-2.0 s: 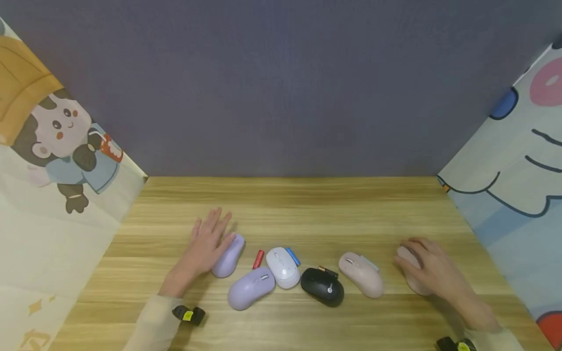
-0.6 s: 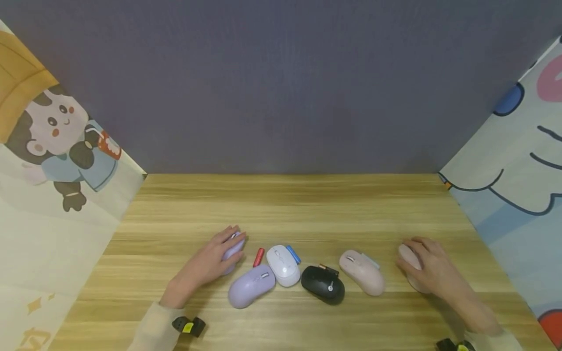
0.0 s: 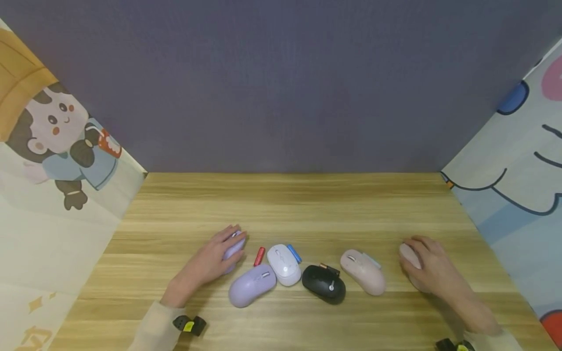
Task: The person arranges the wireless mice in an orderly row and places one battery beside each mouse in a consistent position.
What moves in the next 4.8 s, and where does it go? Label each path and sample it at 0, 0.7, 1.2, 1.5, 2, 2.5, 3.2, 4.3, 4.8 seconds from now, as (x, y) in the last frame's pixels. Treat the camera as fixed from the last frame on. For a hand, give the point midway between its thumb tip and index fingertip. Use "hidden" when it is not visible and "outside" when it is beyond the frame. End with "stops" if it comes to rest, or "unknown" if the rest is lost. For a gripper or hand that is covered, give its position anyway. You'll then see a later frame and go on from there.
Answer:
pink wireless mouse: (415, 266) (411, 262) (409, 258) (407, 257) (406, 257) (402, 248) (389, 226) (377, 213) (372, 207)
right hand: (409, 253) (406, 249) (405, 248) (402, 247) (402, 246) (398, 237) (384, 216) (374, 203) (368, 196)

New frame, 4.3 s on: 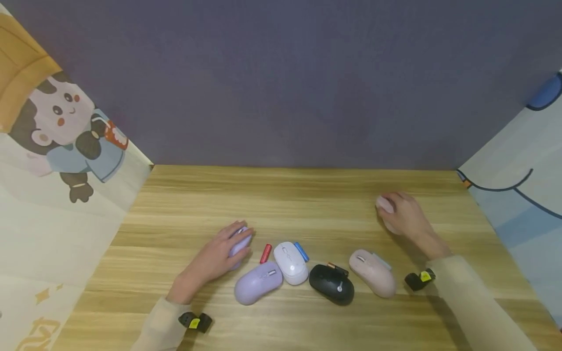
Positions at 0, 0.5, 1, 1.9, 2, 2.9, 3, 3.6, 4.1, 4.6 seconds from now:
pink wireless mouse: (389, 213) (383, 206) (382, 200) (377, 195) stops
right hand: (386, 202) (379, 195) (379, 189) (375, 185) stops

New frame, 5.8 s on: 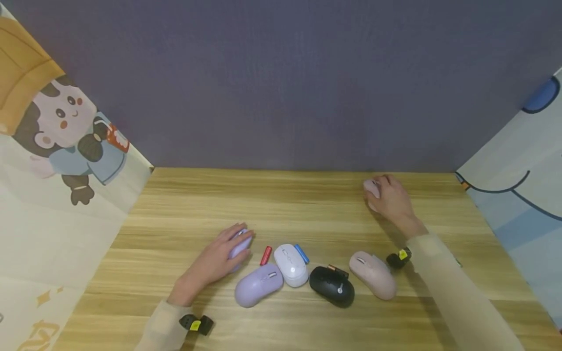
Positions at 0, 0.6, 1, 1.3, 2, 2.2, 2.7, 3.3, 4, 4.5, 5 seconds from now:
right hand: (376, 186) (374, 200) (374, 210) (373, 218) (369, 234) (368, 238) (364, 250) (361, 267) (360, 274) stops

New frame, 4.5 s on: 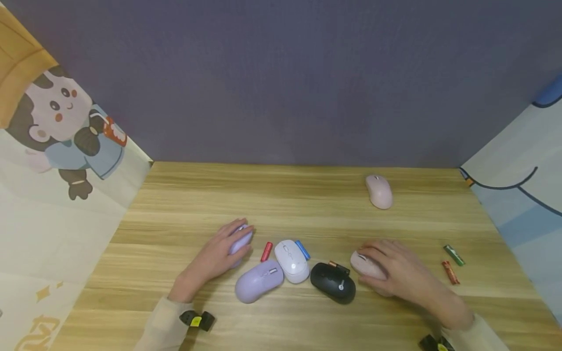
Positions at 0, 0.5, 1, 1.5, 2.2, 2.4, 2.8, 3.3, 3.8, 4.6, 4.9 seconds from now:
pale pink wireless mouse: (374, 272) (374, 271) (372, 271) (374, 271) (374, 271) (373, 271) (374, 272) (376, 263) (380, 240) (370, 217) (365, 213)
right hand: (363, 267) (362, 267) (362, 266) (362, 266) (366, 266) (365, 267) (366, 266) (367, 257) (374, 233) (365, 209) (360, 204)

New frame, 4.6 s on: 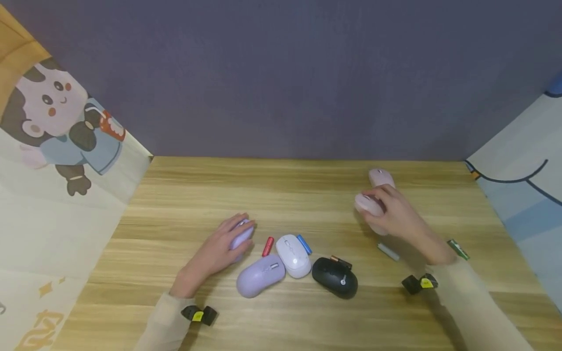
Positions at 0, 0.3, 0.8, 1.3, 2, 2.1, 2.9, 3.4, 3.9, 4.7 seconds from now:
pale pink wireless mouse: (372, 213) (368, 208) (354, 201) (341, 191) (329, 185) (327, 185) (319, 183) (316, 183) stops
right hand: (368, 204) (363, 200) (349, 193) (336, 182) (327, 176) (326, 175) (318, 175) (315, 176) stops

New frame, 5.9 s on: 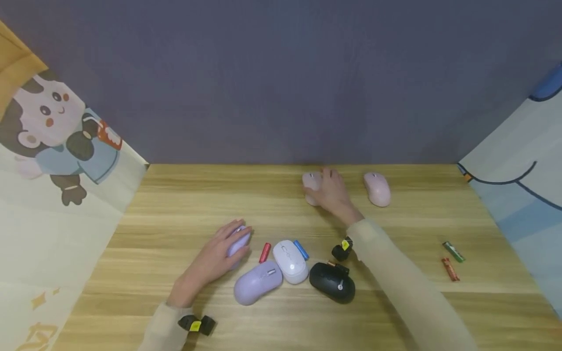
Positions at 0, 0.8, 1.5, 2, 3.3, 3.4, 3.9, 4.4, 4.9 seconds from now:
right hand: (316, 180) (310, 205) (314, 242) (319, 272) (321, 289) stops

